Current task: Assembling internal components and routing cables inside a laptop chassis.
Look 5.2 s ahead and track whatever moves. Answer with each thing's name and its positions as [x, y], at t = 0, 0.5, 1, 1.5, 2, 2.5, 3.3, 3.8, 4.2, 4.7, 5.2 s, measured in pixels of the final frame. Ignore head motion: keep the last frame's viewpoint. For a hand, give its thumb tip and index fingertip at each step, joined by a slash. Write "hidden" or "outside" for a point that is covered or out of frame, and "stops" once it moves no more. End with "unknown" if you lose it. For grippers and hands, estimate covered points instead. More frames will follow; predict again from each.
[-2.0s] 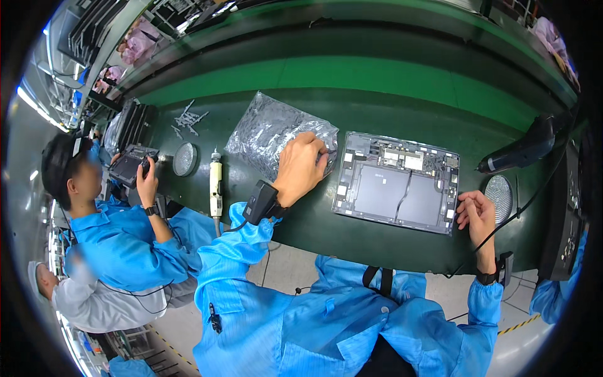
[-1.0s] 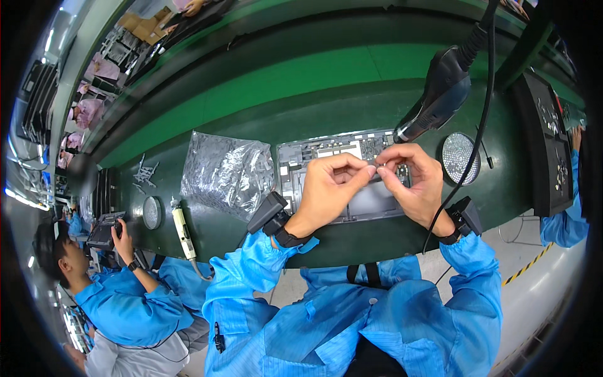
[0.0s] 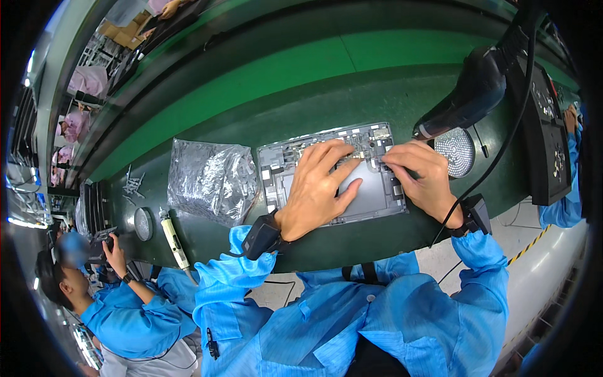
black electric screwdriver: [466, 97] [466, 97] [466, 97] [455, 85] [513, 116] [501, 130] [494, 129] [454, 86] [417, 83] [413, 85] [411, 85]
small metal bracket: [382, 159] [372, 146] stops
left hand: [355, 180]/[357, 161] [355, 178]/[358, 146] [357, 176]/[365, 146] stops
right hand: [392, 165]/[389, 158] [384, 152]/[380, 144] [385, 153]/[376, 145] [459, 114]/[449, 59] [508, 116]/[489, 79] [480, 122]/[473, 112] [472, 120]/[466, 114] [415, 87]/[405, 78] [372, 87]/[369, 83] [366, 88]/[366, 101] [362, 90]/[366, 102]

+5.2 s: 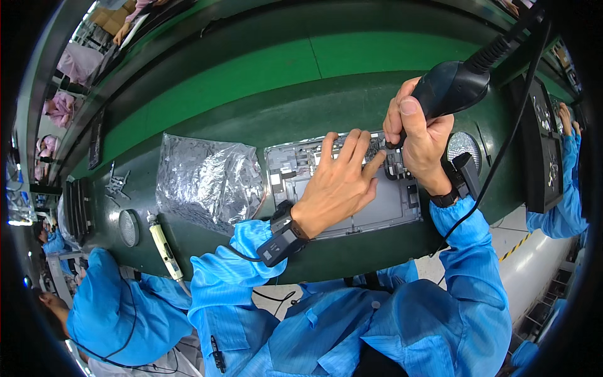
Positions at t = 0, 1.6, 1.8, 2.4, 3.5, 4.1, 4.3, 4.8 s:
black electric screwdriver: [443, 96] [510, 142] [509, 143] [489, 111] [466, 111] [468, 112] [475, 116] [500, 126]
left hand: [371, 181]/[379, 152] [355, 181]/[376, 154] [357, 181]/[376, 154] [367, 181]/[388, 157] [369, 182]/[388, 156] [371, 181]/[387, 157] [385, 169]/[389, 151] [398, 158]/[397, 151]
right hand: [397, 97]/[397, 109] [492, 129]/[482, 132] [490, 129]/[481, 135] [458, 106]/[447, 95] [438, 108]/[428, 99] [438, 109]/[428, 101] [444, 107]/[436, 102] [473, 114]/[460, 106]

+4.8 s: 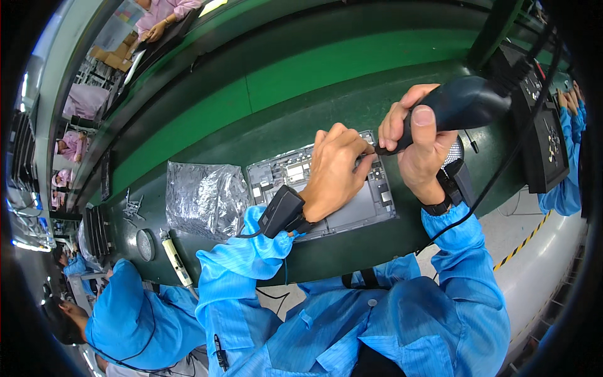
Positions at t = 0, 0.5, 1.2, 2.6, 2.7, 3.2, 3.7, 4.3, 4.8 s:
black electric screwdriver: [449, 108] [465, 119] [448, 127] [391, 100] [386, 101] [374, 103] [365, 109] [355, 111] [354, 108]
left hand: [369, 160]/[367, 153] [364, 162]/[360, 157] [366, 166]/[360, 163] [356, 158]/[349, 149] stops
right hand: [412, 104]/[402, 99] [429, 111]/[417, 99] [425, 130]/[406, 112] [382, 105]/[375, 98] [377, 103]/[372, 102] [371, 104]/[367, 103] [366, 109]/[364, 108] [363, 109]/[360, 105] [360, 107]/[359, 111]

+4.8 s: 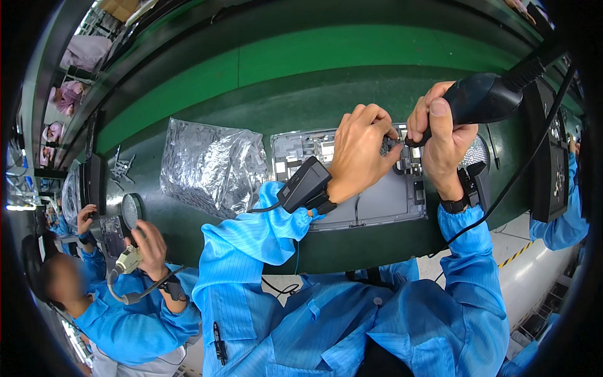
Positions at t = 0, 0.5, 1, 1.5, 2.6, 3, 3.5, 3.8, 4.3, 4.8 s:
black electric screwdriver: [468, 104] [474, 102] [490, 81] [505, 110] stops
thin black internal cable: hidden hidden hidden [356, 130] [373, 120] [373, 122] [378, 125] [377, 127] [379, 129] [356, 124]
left hand: [395, 148]/[391, 138] [393, 154]/[394, 129] [392, 148]/[391, 118] [353, 148]/[349, 133] [375, 131]/[371, 126] [372, 131]/[370, 127] [373, 134]/[370, 127] [372, 133]/[370, 127] [374, 135]/[372, 130] [353, 154]/[346, 133]
right hand: [429, 98]/[424, 102] [426, 96]/[422, 97] [465, 66]/[458, 48] [368, 139]/[363, 120] [381, 124]/[380, 118] [379, 125]/[381, 123] [383, 124]/[381, 118] [384, 126]/[384, 121] [385, 129]/[386, 124] [373, 135]/[374, 131]

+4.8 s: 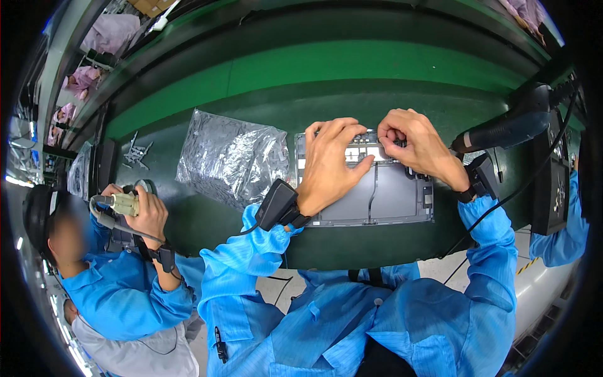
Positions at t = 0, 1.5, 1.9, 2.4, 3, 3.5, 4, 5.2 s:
thin black pry stick: [497, 164] [497, 164] [497, 164] [497, 164] [497, 164] [497, 164] [495, 163] [396, 110]
left hand: [369, 158]/[364, 139] [373, 160]/[375, 138] stops
right hand: [388, 142]/[389, 138] [388, 134]/[388, 129] [386, 133]/[388, 131] [383, 127]/[387, 125] [378, 127]/[386, 125] [405, 171]/[412, 171] [493, 173]/[500, 170] [381, 125]/[383, 119]

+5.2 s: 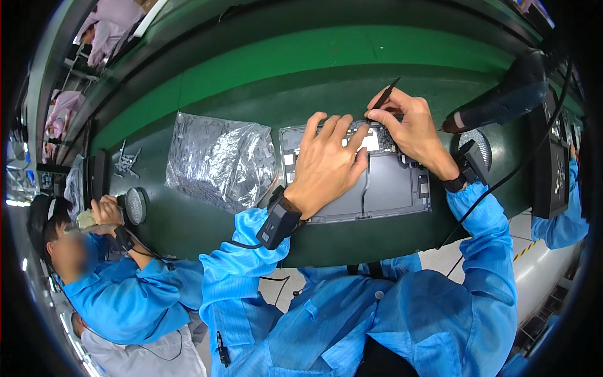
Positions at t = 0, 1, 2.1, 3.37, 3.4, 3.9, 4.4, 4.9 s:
thin black pry stick: [384, 96] [376, 106] [430, 100] stops
right hand: [371, 113]/[372, 106] [370, 115]/[375, 112] [381, 134]/[381, 125] [379, 128]/[382, 125] [379, 128]/[382, 125] [380, 127]/[381, 123] stops

